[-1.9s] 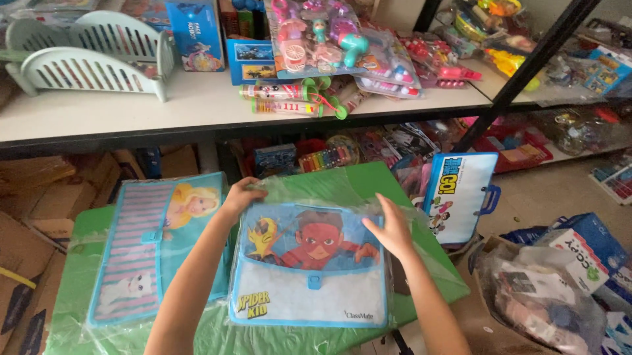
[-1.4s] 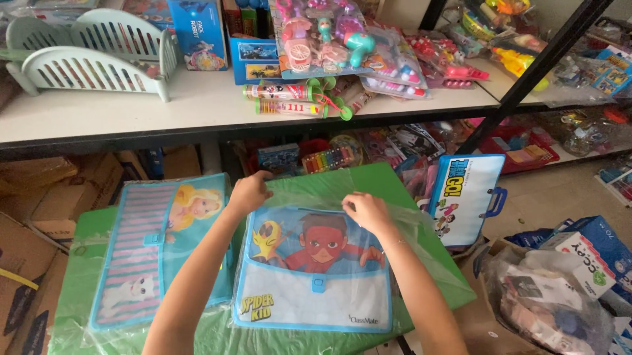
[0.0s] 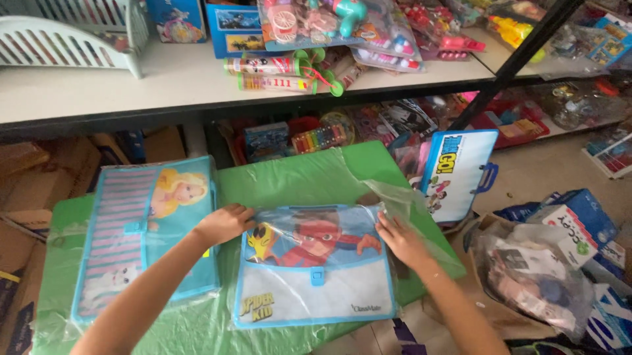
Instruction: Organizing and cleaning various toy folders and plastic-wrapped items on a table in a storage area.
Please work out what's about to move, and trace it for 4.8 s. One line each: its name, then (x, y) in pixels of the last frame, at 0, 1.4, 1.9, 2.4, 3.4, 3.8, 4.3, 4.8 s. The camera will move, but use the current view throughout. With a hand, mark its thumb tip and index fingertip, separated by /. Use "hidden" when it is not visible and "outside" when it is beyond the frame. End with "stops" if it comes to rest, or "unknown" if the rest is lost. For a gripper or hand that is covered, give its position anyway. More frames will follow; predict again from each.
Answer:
brown cleaning cloth: (398, 262) (439, 238) (367, 242) (335, 239) (310, 279) (371, 279) (377, 256) (369, 239)
left hand: (239, 228)/(251, 222) (300, 249)/(312, 233) (287, 231)/(282, 204) (277, 234)/(282, 205) (280, 232)/(278, 205) (283, 238)/(286, 211) stops
right hand: (387, 235)/(379, 224) (476, 220)/(455, 204) (319, 241)/(331, 209) (284, 243)/(290, 212) (266, 309)/(259, 272) (324, 274)/(338, 249) (345, 260)/(361, 234) (334, 244)/(343, 221)

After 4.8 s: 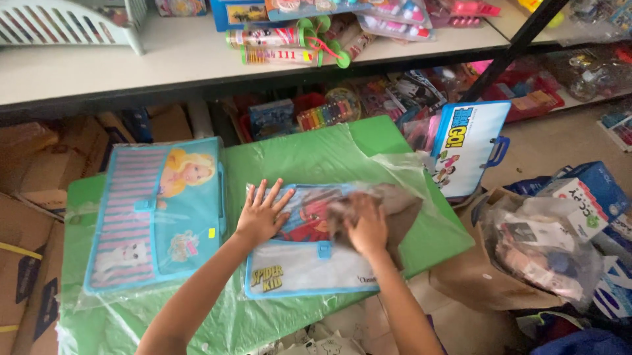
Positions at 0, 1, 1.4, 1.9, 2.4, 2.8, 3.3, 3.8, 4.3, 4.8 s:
blue Spider Kid folder in plastic wrap: (318, 241) (315, 240) (325, 248) (320, 247) (320, 243) (320, 251) (297, 182) (481, 96) (545, 118) (467, 155)
brown cleaning cloth: (375, 215) (383, 193) (450, 187) (342, 206) (411, 214) (415, 217) (402, 225) (392, 227) stops
left hand: (288, 216)/(292, 192) (288, 216)/(292, 191) (339, 210)/(339, 191) (294, 209)/(292, 189) (261, 182)/(257, 179) (265, 219)/(267, 200) (230, 174)/(230, 149) (374, 151)/(367, 124) (457, 145)/(457, 129) (455, 146)/(440, 134)
right hand: (341, 221)/(349, 199) (370, 182)/(364, 173) (508, 193)/(498, 164) (313, 219)/(315, 194) (389, 214)/(398, 193) (388, 213)/(389, 195) (370, 223)/(375, 203) (458, 161)/(467, 144) (550, 147)/(565, 144) (473, 178)/(485, 174)

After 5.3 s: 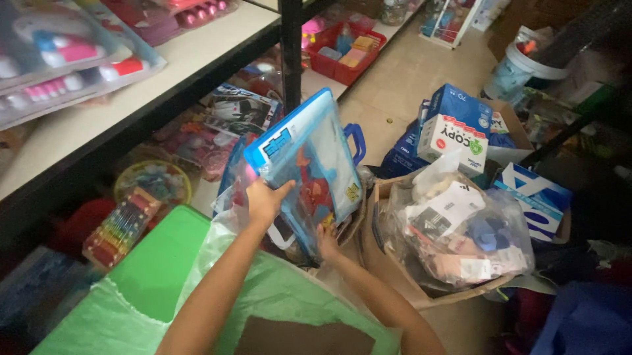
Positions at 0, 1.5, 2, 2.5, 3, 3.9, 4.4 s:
blue Spider Kid folder in plastic wrap: (318, 187) (312, 200) (315, 206) (308, 245) (285, 285) stops
brown cleaning cloth: (304, 338) (304, 338) (304, 338) (304, 338) (304, 338) (304, 338) (323, 333)
left hand: (295, 187)/(279, 181) (275, 185)/(278, 165) (285, 190)/(284, 167) (254, 276)/(245, 238) unknown
right hand: (319, 225)/(339, 221) (326, 225)/(351, 204) (329, 231)/(346, 212) (266, 263)/(276, 220) outside outside outside

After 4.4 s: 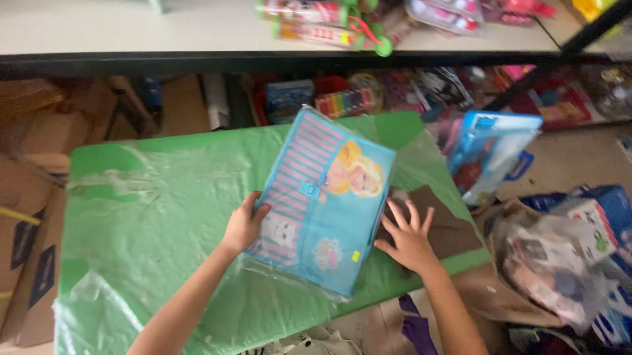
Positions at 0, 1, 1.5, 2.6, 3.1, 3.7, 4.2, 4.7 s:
turquoise striped Barbie folder in plastic wrap: (321, 202) (363, 211) (364, 215) (366, 218) (368, 214) (366, 223) stops
brown cleaning cloth: (433, 225) (388, 226) (392, 202) (394, 197) (357, 226) (412, 238) (419, 239) (390, 199)
left hand: (266, 205)/(260, 195) (337, 207)/(338, 182) (343, 217)/(334, 184) (336, 231)/(335, 195) (334, 228)/(332, 191) (335, 216)/(342, 197) stops
right hand: (376, 238)/(379, 207) (362, 224)/(360, 195) (354, 177)/(356, 171) (367, 183)/(360, 173) (320, 225)/(318, 203) (380, 238)/(388, 210) (392, 227)/(398, 214) (356, 183)/(351, 171)

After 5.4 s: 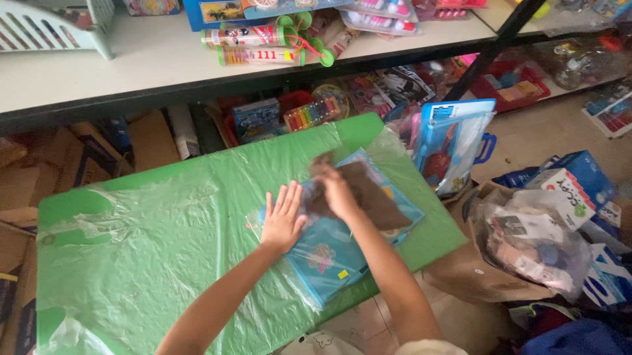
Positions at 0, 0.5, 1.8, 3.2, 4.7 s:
turquoise striped Barbie folder in plastic wrap: (341, 225) (340, 232) (350, 208) (342, 227) (344, 228)
brown cleaning cloth: (360, 195) (357, 227) (427, 209) (405, 206) (403, 218)
left hand: (306, 215)/(299, 187) (312, 262)/(320, 226) (334, 247)/(342, 235) (304, 205)/(301, 179) (308, 209)/(301, 180)
right hand: (328, 185)/(317, 177) (371, 218)/(366, 218) (426, 195)/(425, 186) (376, 196)/(380, 178) (376, 211)/(376, 192)

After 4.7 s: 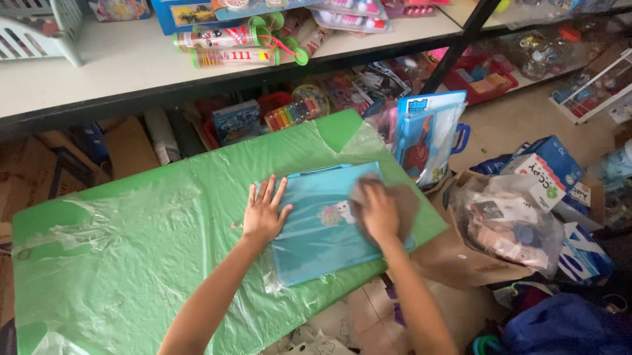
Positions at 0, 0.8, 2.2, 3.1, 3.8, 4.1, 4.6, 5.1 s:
turquoise striped Barbie folder in plastic wrap: (328, 223) (324, 220) (333, 218) (332, 209) (512, 69) (472, 113) (432, 141) (435, 145)
brown cleaning cloth: (385, 209) (391, 231) (287, 226) (236, 220) (236, 220) hidden hidden hidden
left hand: (291, 207)/(282, 178) (283, 204)/(282, 180) (286, 203)/(281, 177) (366, 261)/(357, 216) (438, 120)/(470, 89) (435, 134)/(444, 115) (422, 131)/(409, 117) (411, 137)/(409, 135)
right hand: (359, 204)/(358, 185) (364, 221)/(376, 196) (296, 194)/(281, 188) (380, 190)/(389, 188) (514, 111)/(520, 91) (412, 161)/(442, 139) (396, 181)/(409, 164) (409, 183)/(413, 179)

